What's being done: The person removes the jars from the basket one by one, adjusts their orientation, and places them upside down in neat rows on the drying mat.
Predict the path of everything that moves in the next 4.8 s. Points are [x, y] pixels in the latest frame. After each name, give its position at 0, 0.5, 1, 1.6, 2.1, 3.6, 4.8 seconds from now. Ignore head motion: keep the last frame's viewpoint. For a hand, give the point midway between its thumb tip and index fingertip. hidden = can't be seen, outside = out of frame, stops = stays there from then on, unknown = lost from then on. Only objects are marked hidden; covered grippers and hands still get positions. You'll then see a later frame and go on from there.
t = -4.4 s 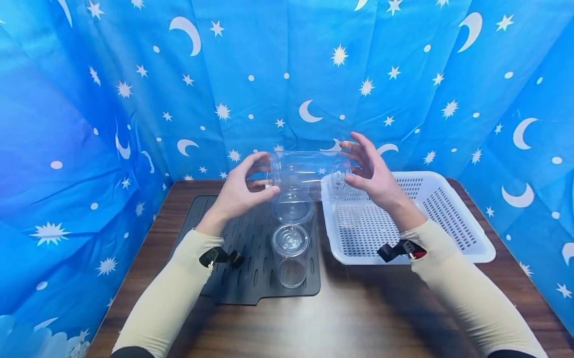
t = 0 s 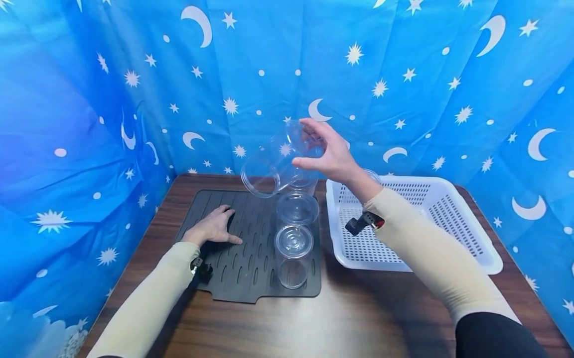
wide clear plastic jar: [281, 161] [270, 166] [262, 181] [259, 192] [259, 200] [262, 205] [263, 205]
right hand: [299, 142] [278, 149] [263, 165] [258, 177] [258, 184] [259, 190] [343, 139]

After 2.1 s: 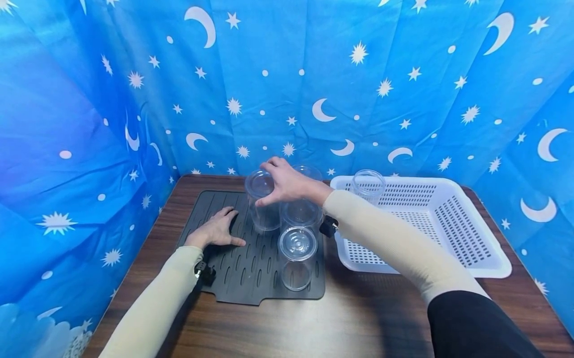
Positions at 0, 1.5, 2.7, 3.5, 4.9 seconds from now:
right hand: [262, 185] [262, 191] [347, 139] [375, 163] [367, 198]

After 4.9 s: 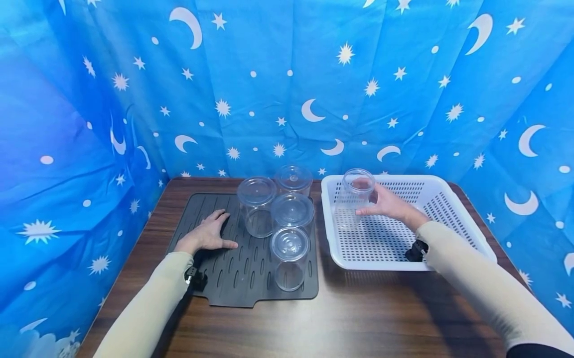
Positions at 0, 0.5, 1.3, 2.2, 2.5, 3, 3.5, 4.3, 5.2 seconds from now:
tall slim clear plastic jar: [354, 201] [354, 200] [353, 200] [360, 186] [362, 181] [360, 177] [352, 172] [331, 172] [321, 180]
right hand: [358, 196] [356, 198] [355, 199] [362, 186] [364, 181] [360, 174] [351, 170] [327, 174] [314, 182]

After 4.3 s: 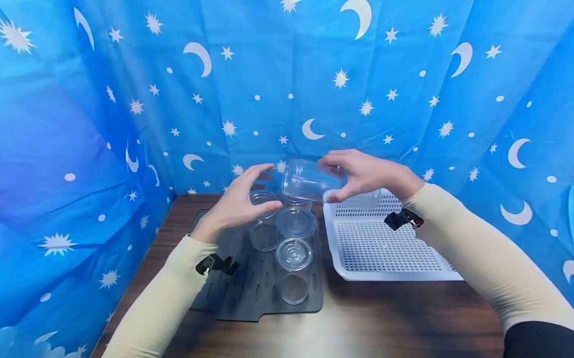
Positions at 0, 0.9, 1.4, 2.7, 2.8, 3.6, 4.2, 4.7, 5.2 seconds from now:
tall slim clear plastic jar: [331, 184] [321, 192] [320, 194] [311, 181] [311, 180] [309, 181] [312, 180] [314, 175] [300, 181]
left hand: [284, 184] [295, 188] [294, 191] [283, 183] [283, 183] [281, 182] [284, 185] [267, 185] [239, 196]
right hand: [327, 187] [315, 195] [313, 196] [359, 154] [360, 156] [358, 170] [355, 174] [358, 161] [345, 158]

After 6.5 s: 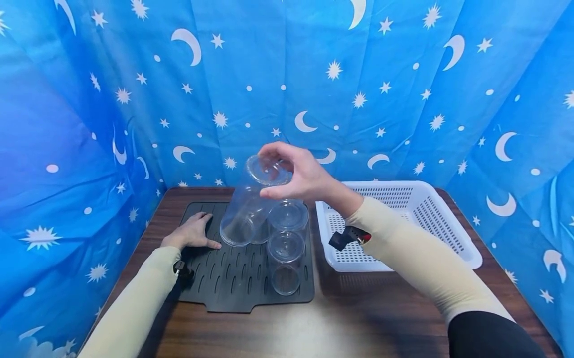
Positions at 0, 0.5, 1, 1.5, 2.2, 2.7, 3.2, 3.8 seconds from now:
tall slim clear plastic jar: [253, 200] [246, 209] [246, 223] [247, 229] [250, 233] [250, 236] stops
right hand: [264, 175] [250, 187] [246, 205] [245, 213] [248, 220] [248, 222] [250, 225] [251, 226]

